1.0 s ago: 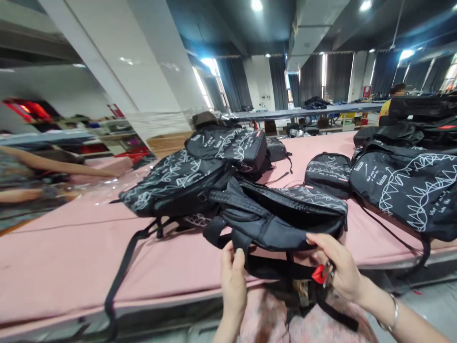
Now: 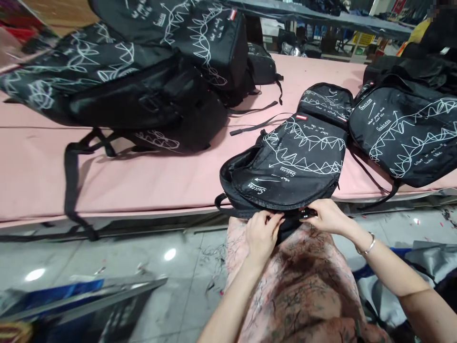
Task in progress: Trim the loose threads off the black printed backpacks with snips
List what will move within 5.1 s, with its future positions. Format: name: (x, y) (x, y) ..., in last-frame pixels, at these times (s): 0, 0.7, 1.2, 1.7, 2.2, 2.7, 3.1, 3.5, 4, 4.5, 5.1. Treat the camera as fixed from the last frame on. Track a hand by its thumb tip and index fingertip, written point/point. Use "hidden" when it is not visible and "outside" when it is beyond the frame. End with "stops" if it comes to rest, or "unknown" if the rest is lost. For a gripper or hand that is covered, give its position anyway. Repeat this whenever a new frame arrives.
black printed backpack: (289, 171) (288, 173) (286, 171) (286, 172) (287, 171) (287, 171) (287, 172) (285, 181) (304, 187) (301, 187) (300, 186)
red-handled thread snips: (308, 213) (301, 217) (295, 217) (290, 217) (293, 219) (291, 226) (285, 226) (286, 254) (276, 210) (286, 215) (283, 212)
left hand: (281, 220)/(283, 216) (262, 219)/(264, 223) (261, 217)/(259, 221) (262, 217)/(260, 223) (271, 238)/(266, 234) (269, 231)/(269, 236) (256, 233)/(260, 245) (204, 203)/(209, 203) (267, 228)/(268, 229) (263, 221)/(266, 211) (257, 221)/(261, 222)
right hand: (303, 219)/(301, 215) (288, 218)/(296, 216) (288, 221)/(291, 216) (286, 221)/(288, 214) (288, 223)/(290, 216) (285, 229)/(288, 223) (287, 229)/(287, 225) (286, 264)/(286, 254) (265, 215)/(267, 206) (267, 214)/(280, 210) (268, 212)/(276, 211)

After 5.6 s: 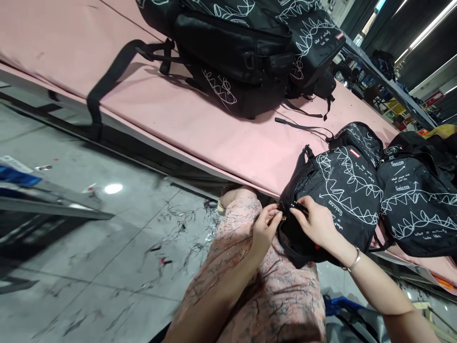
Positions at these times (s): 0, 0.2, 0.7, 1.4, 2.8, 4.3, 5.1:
right hand: (291, 211)/(296, 207) (287, 209)/(292, 212) (292, 207)/(300, 213) stops

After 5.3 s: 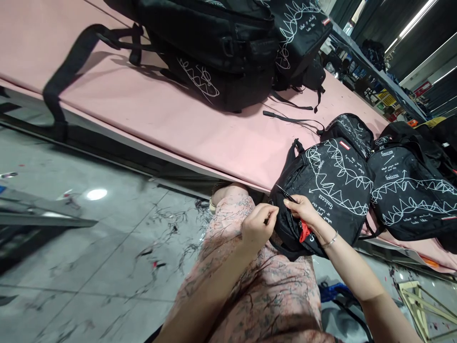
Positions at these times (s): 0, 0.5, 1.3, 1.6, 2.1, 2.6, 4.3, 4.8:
red-handled thread snips: (294, 206) (297, 207) (291, 215) (289, 215) (287, 214) (293, 208) (284, 216) (280, 211)
left hand: (275, 212)/(278, 212) (273, 211)/(274, 213) (271, 213)/(272, 214) (268, 212)/(270, 214) (267, 212)/(269, 212) (253, 208)/(255, 203) unknown
right hand: (283, 201)/(295, 207) (285, 203)/(290, 204) (288, 216)/(291, 220) (287, 216)/(292, 217) (285, 216)/(283, 219) (287, 207)/(290, 203) (278, 217)/(275, 219) (279, 214)/(283, 205)

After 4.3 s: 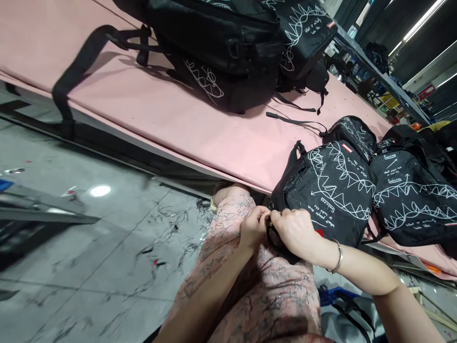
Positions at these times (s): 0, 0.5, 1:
black printed backpack: (325, 197) (323, 200) (337, 209)
red-handled thread snips: (286, 219) (282, 213) (350, 218)
right hand: (280, 219)/(277, 222) (281, 216)/(285, 208) (339, 210)/(342, 214)

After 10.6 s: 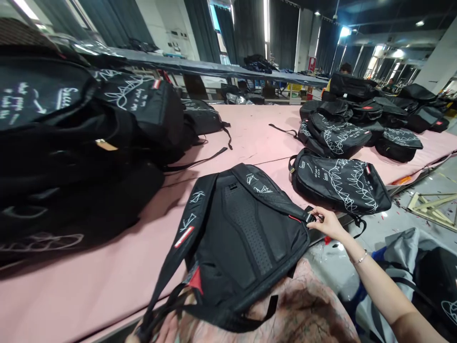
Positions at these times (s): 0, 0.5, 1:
red-handled thread snips: (314, 218) (303, 258) (302, 265)
black printed backpack: (239, 243) (237, 254) (239, 254)
right hand: (308, 225)/(309, 217) (294, 270)/(302, 258) (297, 275)/(301, 266)

